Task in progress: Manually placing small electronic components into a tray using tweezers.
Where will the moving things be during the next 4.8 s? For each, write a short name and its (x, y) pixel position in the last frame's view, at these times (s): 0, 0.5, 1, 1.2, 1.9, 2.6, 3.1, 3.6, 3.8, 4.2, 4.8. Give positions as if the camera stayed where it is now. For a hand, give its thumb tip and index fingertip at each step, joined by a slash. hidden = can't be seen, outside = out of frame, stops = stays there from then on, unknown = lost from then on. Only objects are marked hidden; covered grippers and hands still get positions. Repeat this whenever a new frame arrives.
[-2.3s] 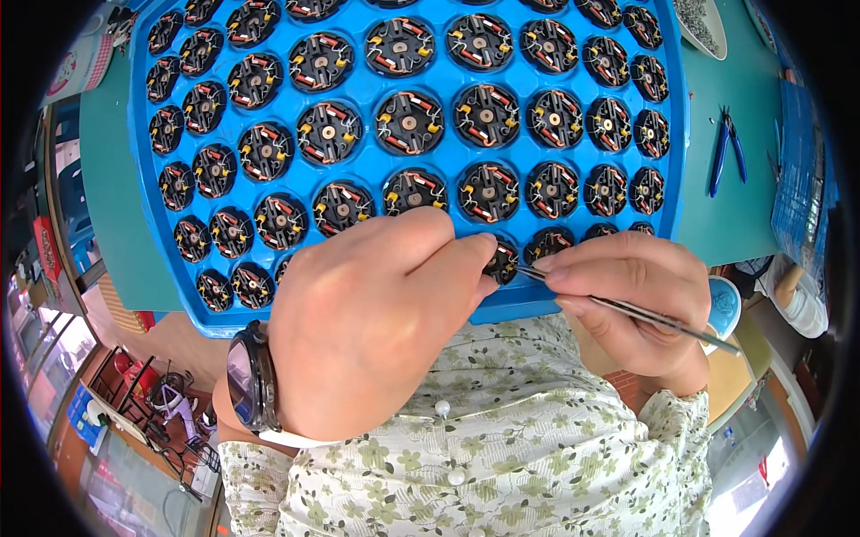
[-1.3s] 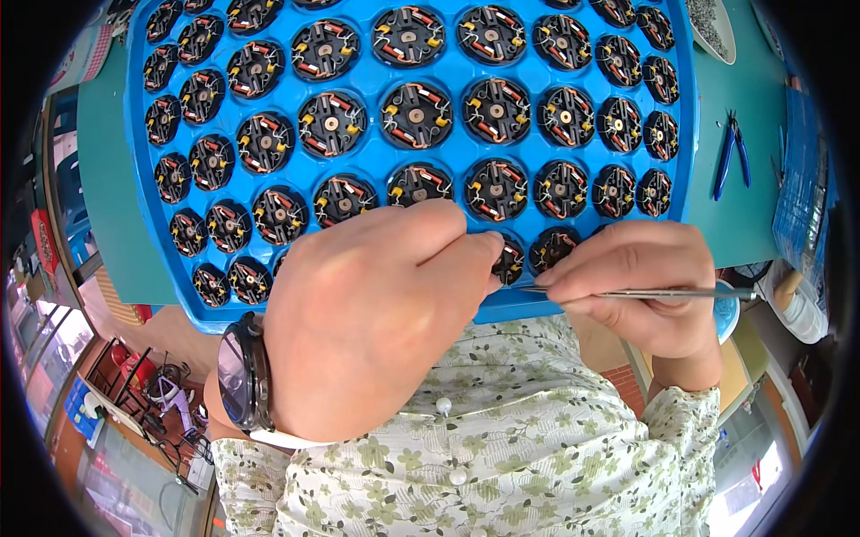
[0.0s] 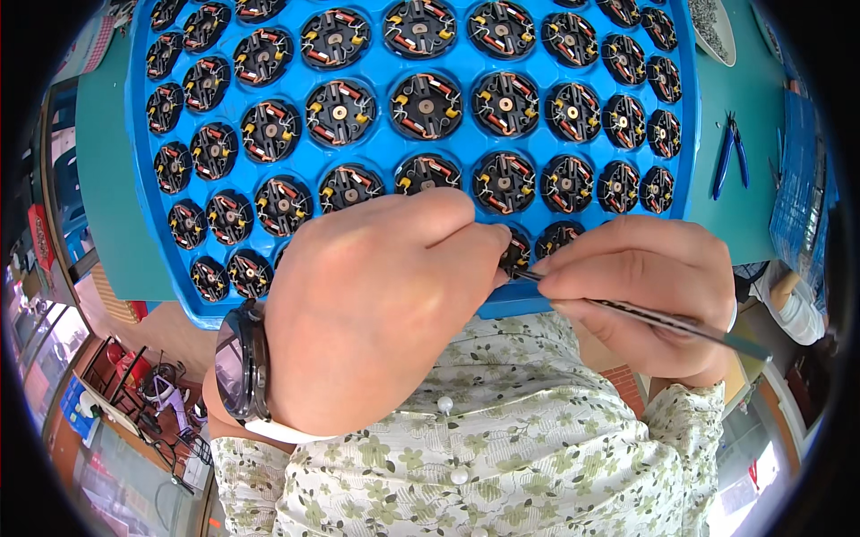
metal tweezers: (640, 313) (634, 329) (630, 322) (635, 310) (634, 298) (723, 236) (675, 271) (639, 284) (629, 283) (625, 282) (621, 280)
blue tray of round black components: (423, 66) (423, 66) (423, 66) (423, 66) (423, 66) (405, 78) (399, 91) stops
left hand: (464, 283)/(479, 241) (473, 290)/(484, 238) (478, 291)/(493, 237) (475, 299)/(493, 238) (477, 297)/(491, 240) (471, 299)/(489, 247) (446, 293)/(463, 235) (456, 244)/(456, 189) (453, 247)/(459, 184) (452, 242)/(453, 179) (438, 241)/(440, 183)
right hand: (567, 309)/(555, 281) (563, 320)/(555, 297) (564, 319)/(564, 293) (569, 313)/(561, 284) (577, 306)/(564, 285) (712, 238)/(714, 204) (621, 258)/(642, 225) (551, 255)/(555, 230) (545, 263)/(542, 234) (542, 263)/(535, 234) (537, 261)/(529, 233)

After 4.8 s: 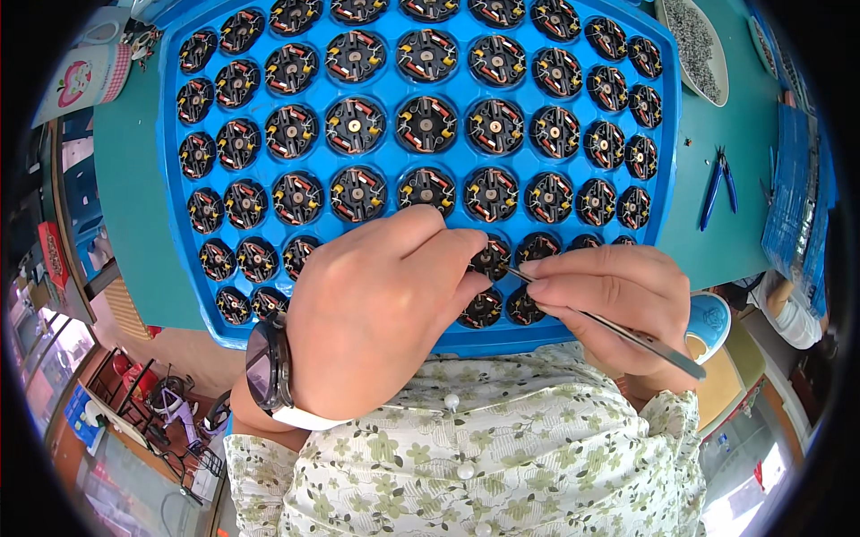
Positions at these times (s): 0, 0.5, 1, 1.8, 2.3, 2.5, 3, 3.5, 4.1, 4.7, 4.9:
metal tweezers: (603, 321) (609, 284) (548, 375) (610, 336) (623, 317) (616, 318) (600, 314) (610, 322) (588, 361) (615, 314) (604, 310)
left hand: (466, 290)/(470, 248) (473, 286)/(477, 243) (468, 282)/(470, 244) (485, 291)/(491, 256) (479, 289)/(489, 255) (468, 288)/(478, 253) (456, 286)/(467, 246) (465, 288)/(472, 251) (489, 297)/(498, 258) (485, 302)/(497, 253) (471, 297)/(482, 249)
right hand: (542, 306)/(535, 288) (540, 300)/(533, 277) (531, 329)/(511, 312) (543, 319)/(541, 301) (552, 309)/(539, 291) (539, 311)/(526, 290) (524, 305)/(511, 285) (542, 316)/(530, 296) (544, 335)/(539, 325) (568, 317)/(551, 299) (555, 315)/(539, 298)

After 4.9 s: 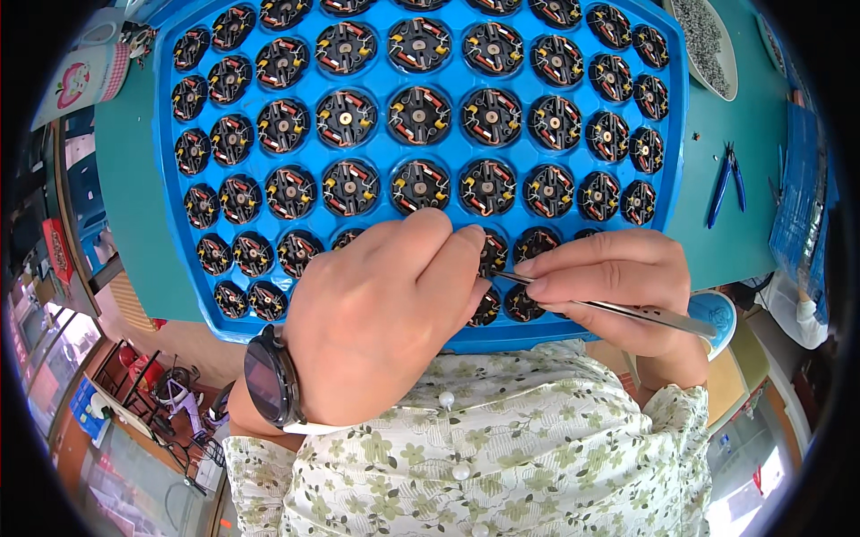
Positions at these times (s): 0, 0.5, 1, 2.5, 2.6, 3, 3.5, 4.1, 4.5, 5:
metal tweezers: (603, 305) (601, 296) (602, 292) (616, 241) (617, 238) (615, 195) (625, 228) (627, 237) (654, 222) (644, 226)
left hand: (464, 288)/(475, 239) (464, 289)/(470, 236) (466, 285)/(469, 234) (456, 204)/(474, 162) unknown
right hand: (552, 308)/(534, 291) (548, 298)/(531, 283) (548, 297)/(531, 284) (543, 245)/(534, 220) (541, 238)/(532, 215) (536, 216)/(530, 193) (550, 231)/(539, 208) (548, 238)/(543, 217) (570, 220)/(568, 194) unknown

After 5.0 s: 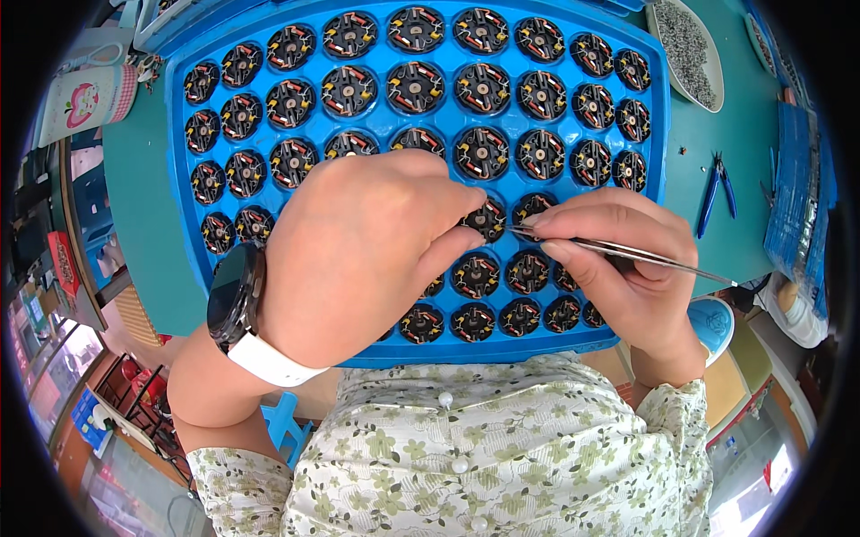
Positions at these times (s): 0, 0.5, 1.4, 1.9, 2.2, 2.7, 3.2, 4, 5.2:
metal tweezers: (621, 254) (612, 259) (569, 312) (589, 284) (589, 271) (631, 238) (613, 222) (601, 189) (624, 182)
left hand: (460, 240)/(470, 198) (458, 241)/(470, 202) (448, 246)/(458, 205) (446, 248)/(456, 207) (447, 247)/(457, 207) (449, 245)/(462, 201) (460, 171)/(469, 133) (455, 174)/(460, 135) (456, 175)/(459, 135)

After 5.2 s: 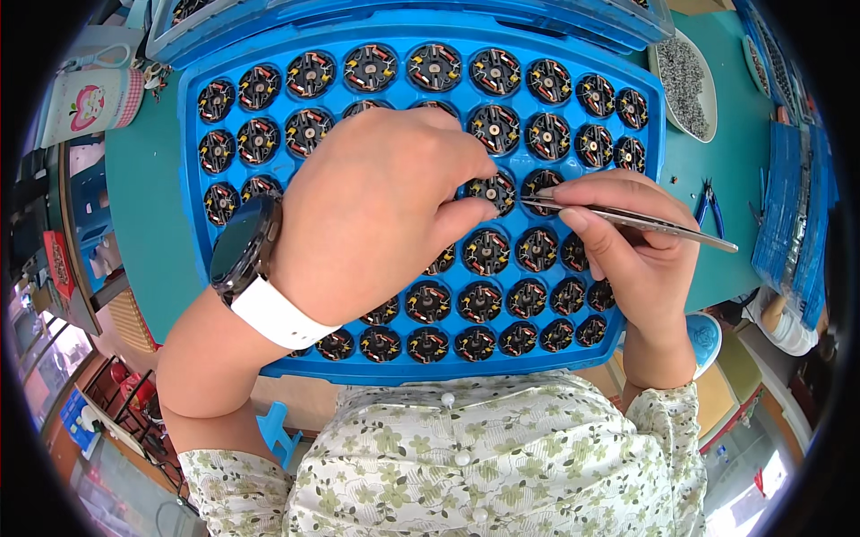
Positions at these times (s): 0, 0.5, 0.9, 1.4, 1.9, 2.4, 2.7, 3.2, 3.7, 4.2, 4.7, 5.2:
metal tweezers: (628, 219) (626, 217) (622, 217) (606, 204) (575, 285) (585, 292) (542, 326) (624, 249) (634, 233) (643, 192) (645, 200) (645, 186)
left hand: (476, 207)/(482, 170) (470, 205)/(478, 169) (469, 205)/(476, 169) (467, 205)/(474, 169) (474, 208)/(477, 170) (474, 207)/(481, 171) (479, 209)/(486, 170) (483, 215)/(492, 176) (490, 209)/(503, 172) (513, 150)/(517, 119) (498, 145)/(504, 114) (496, 149)/(512, 115)
right hand: (567, 217)/(560, 194) (560, 217)/(562, 193) (556, 214)/(554, 192) (544, 216)/(537, 197) (527, 259)/(516, 238) (539, 261)/(530, 240) (532, 281)/(522, 262) (558, 243)/(559, 220) (574, 233)/(570, 210) (581, 188)/(578, 161) (578, 192)/(576, 166) (580, 191)/(577, 168)

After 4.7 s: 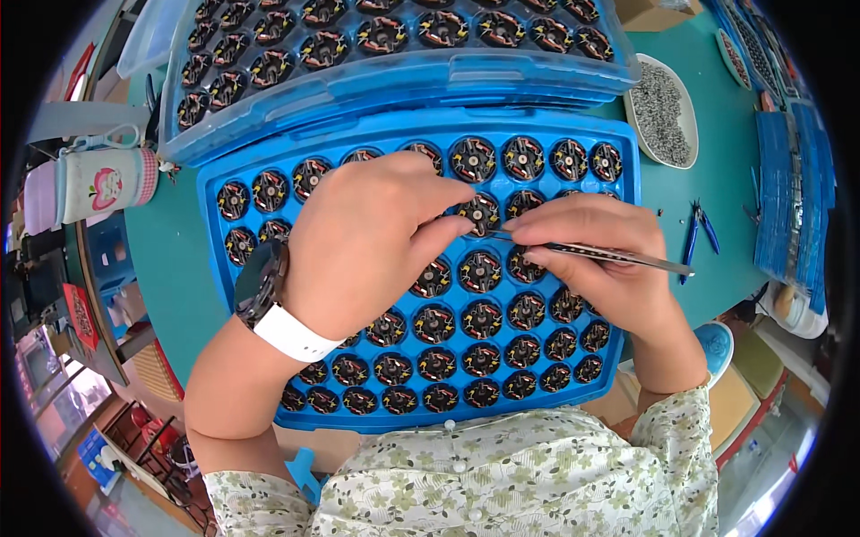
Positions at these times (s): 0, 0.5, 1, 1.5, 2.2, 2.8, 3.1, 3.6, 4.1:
metal tweezers: (591, 251) (590, 239) (586, 230) (584, 225) (584, 217) (603, 227) (604, 226) (591, 218) (582, 201)
right hand: (529, 256)/(522, 236) (531, 255)/(523, 236) (531, 244)/(522, 225) (529, 242)/(519, 225) (521, 235)/(510, 223) (536, 238)/(532, 217) (538, 234)/(534, 215) (530, 230)/(519, 216) (532, 228)/(520, 215)

